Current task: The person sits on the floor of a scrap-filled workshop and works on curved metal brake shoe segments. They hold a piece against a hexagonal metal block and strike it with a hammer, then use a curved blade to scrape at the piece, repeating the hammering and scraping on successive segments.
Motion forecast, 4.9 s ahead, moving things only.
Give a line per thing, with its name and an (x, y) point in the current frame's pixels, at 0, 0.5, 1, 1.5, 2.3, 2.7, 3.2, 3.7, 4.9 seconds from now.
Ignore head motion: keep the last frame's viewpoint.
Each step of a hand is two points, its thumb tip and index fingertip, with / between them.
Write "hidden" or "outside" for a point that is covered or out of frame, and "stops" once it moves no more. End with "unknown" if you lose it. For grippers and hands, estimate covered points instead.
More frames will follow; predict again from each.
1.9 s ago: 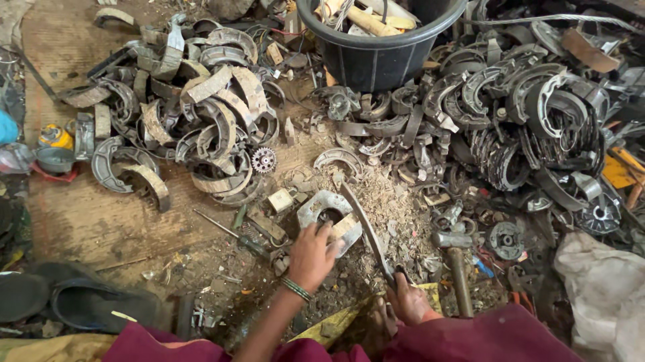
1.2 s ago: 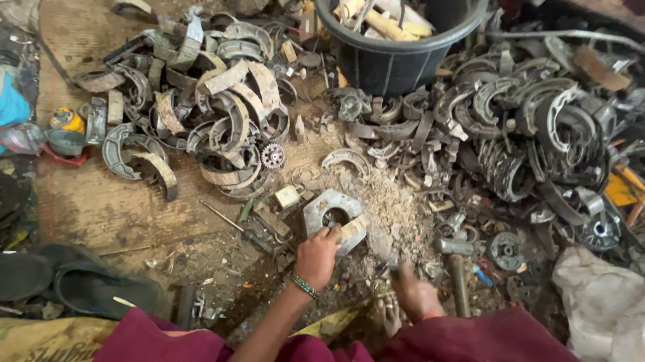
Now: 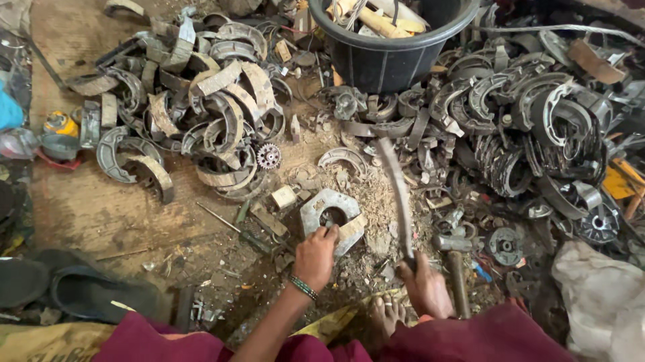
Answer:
curved blade with black handle: (402, 206) (414, 196) (417, 192) (433, 194) (383, 223) (395, 235) (402, 234) stops
brake shoe with tan lining: (350, 228) (353, 231) (355, 233) (351, 229) (348, 229) (344, 228) (237, 106) (239, 121) (239, 121)
left hand: (331, 243)/(335, 228) (330, 242)/(336, 231) (330, 247)/(337, 233) (329, 248)/(331, 235) (330, 244)/(331, 238) (329, 230)/(327, 227) (268, 171)/(236, 145) (288, 199)/(282, 192) (313, 237)/(307, 225)
right hand: (402, 265)/(411, 257) (411, 262)/(418, 254) (409, 257)/(420, 247) (420, 254)/(426, 248) (385, 266)/(400, 259) (406, 259)/(421, 247) (403, 242)/(417, 233) (406, 259)/(420, 247) (423, 264)/(430, 256)

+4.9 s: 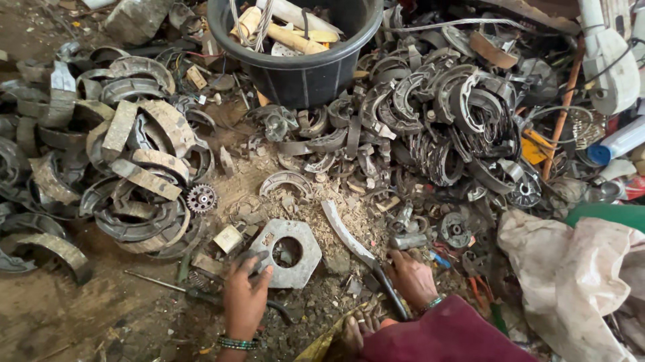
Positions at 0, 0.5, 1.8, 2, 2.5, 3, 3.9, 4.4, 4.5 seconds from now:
hammer with wooden handle: (409, 247) (409, 247) (409, 247) (409, 247) (409, 247) (409, 247) (410, 255) (459, 230) (487, 237)
dark grey brake shoe: (371, 108) (371, 108) (372, 113) (384, 155) (341, 268) (314, 257) stops
left hand: (269, 269)/(261, 258) (275, 271)/(265, 259) (287, 272)/(276, 258) (293, 271)/(283, 255) (330, 289)/(322, 267) (295, 285)/(299, 268) stops
right hand: (385, 265)/(389, 256) (428, 239)/(439, 218) (391, 133)/(389, 116) (402, 167)/(405, 146) (374, 262)/(363, 253) (419, 271)/(423, 254) (406, 254)/(400, 259) (427, 263)/(441, 245) (439, 261)/(458, 246)

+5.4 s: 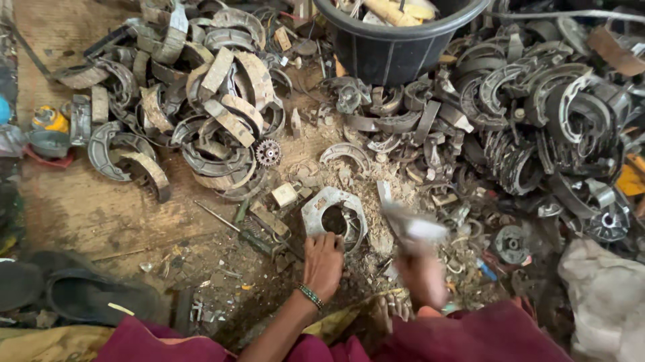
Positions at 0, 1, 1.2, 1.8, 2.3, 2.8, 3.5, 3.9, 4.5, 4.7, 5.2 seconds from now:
hammer with wooden handle: (417, 233) (494, 213) (602, 275) (608, 253) (437, 222) (396, 227) (441, 234) (532, 218) (438, 216) (597, 245) (436, 222)
right hand: (400, 253)/(414, 238) (452, 250)/(478, 232) (540, 267)/(594, 250) (527, 244)/(559, 234) (422, 259)/(437, 250) (392, 251)/(401, 245) (415, 248)/(421, 237) (471, 248)/(493, 235) (421, 259)/(438, 241) (510, 260)/(550, 246) (420, 261)/(435, 246)

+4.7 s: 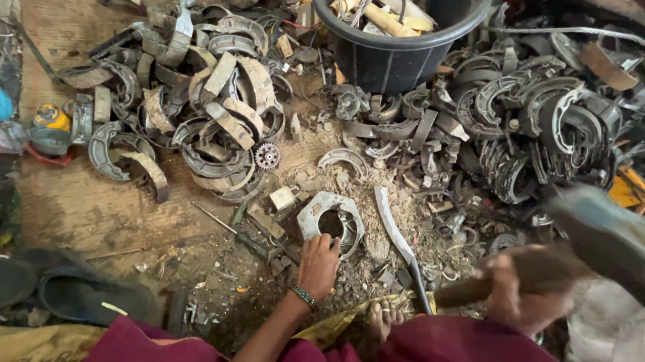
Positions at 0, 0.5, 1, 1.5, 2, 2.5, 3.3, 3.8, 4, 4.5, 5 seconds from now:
hammer with wooden handle: (584, 251) (431, 227) (393, 245) (598, 299) (574, 255) (427, 228) (467, 228) (400, 245) (482, 235) (403, 243) (491, 278)
left hand: (337, 256)/(338, 241) (338, 252)/(339, 237) (341, 257)/(341, 244) (345, 259)/(342, 239) (347, 257)/(346, 240) (341, 257)/(342, 239) (344, 259)/(343, 235) (343, 252)/(347, 230) (348, 256)/(344, 234) (344, 253)/(342, 230) (347, 259)/(343, 237)
right hand: (501, 266)/(541, 253) (414, 267)/(429, 253) (388, 273)/(407, 245) (490, 272)/(520, 261) (516, 255)/(564, 248) (415, 269)/(430, 254) (436, 263)/(458, 245) (390, 276)/(408, 249) (444, 268)/(465, 249) (394, 279)/(407, 262) (419, 267)/(437, 243)

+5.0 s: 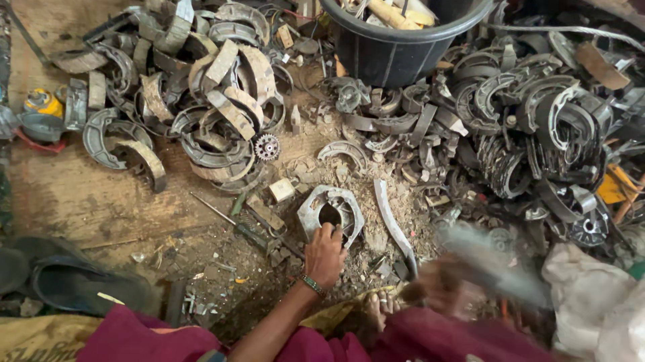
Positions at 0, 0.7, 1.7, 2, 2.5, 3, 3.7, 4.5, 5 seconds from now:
hammer with wooden handle: (484, 269) (458, 249) (471, 227) (610, 308) (390, 261) (384, 266) (387, 270) stops
dark grey brake shoe: (351, 212) (350, 214) (350, 215) (350, 216) (349, 213) (338, 227) (338, 209) (347, 214) (350, 215)
left hand: (343, 251)/(338, 229) (343, 253)/(338, 232) (342, 255)/(339, 237) (344, 255)/(339, 236) (340, 246)/(334, 231) (348, 227)/(333, 218) (347, 239)/(339, 212) (325, 244)/(331, 224) (336, 248)/(332, 231)
right hand: (415, 259)/(432, 235) (410, 255)/(434, 229) (436, 264)/(453, 247) (483, 265)/(528, 256) (382, 286)/(396, 259) (375, 288)/(396, 256) (374, 288)/(400, 257) (375, 285)/(398, 252) (375, 281)/(390, 253)

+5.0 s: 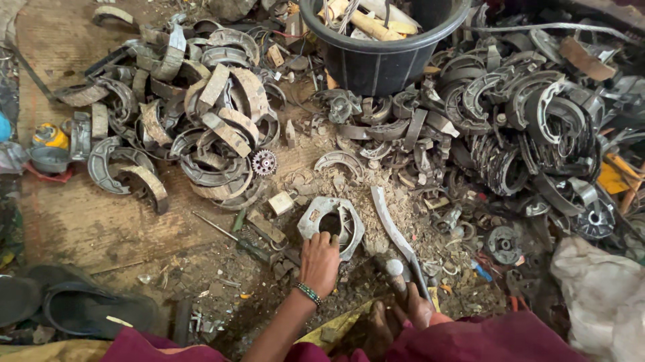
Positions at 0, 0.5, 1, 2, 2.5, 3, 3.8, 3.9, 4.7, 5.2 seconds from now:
hammer with wooden handle: (394, 276) (588, 268) (452, 219) (562, 264) (604, 230) (414, 221) (477, 215) (584, 230) (613, 271) (450, 229)
right hand: (380, 288)/(394, 258) (475, 279)/(481, 277) (424, 254)/(438, 238) (447, 256)/(466, 238) (500, 250)/(529, 238) (406, 261)/(422, 243) (445, 259)/(459, 249) (493, 248)/(510, 248) (525, 260)/(572, 246) (426, 273)/(443, 255)

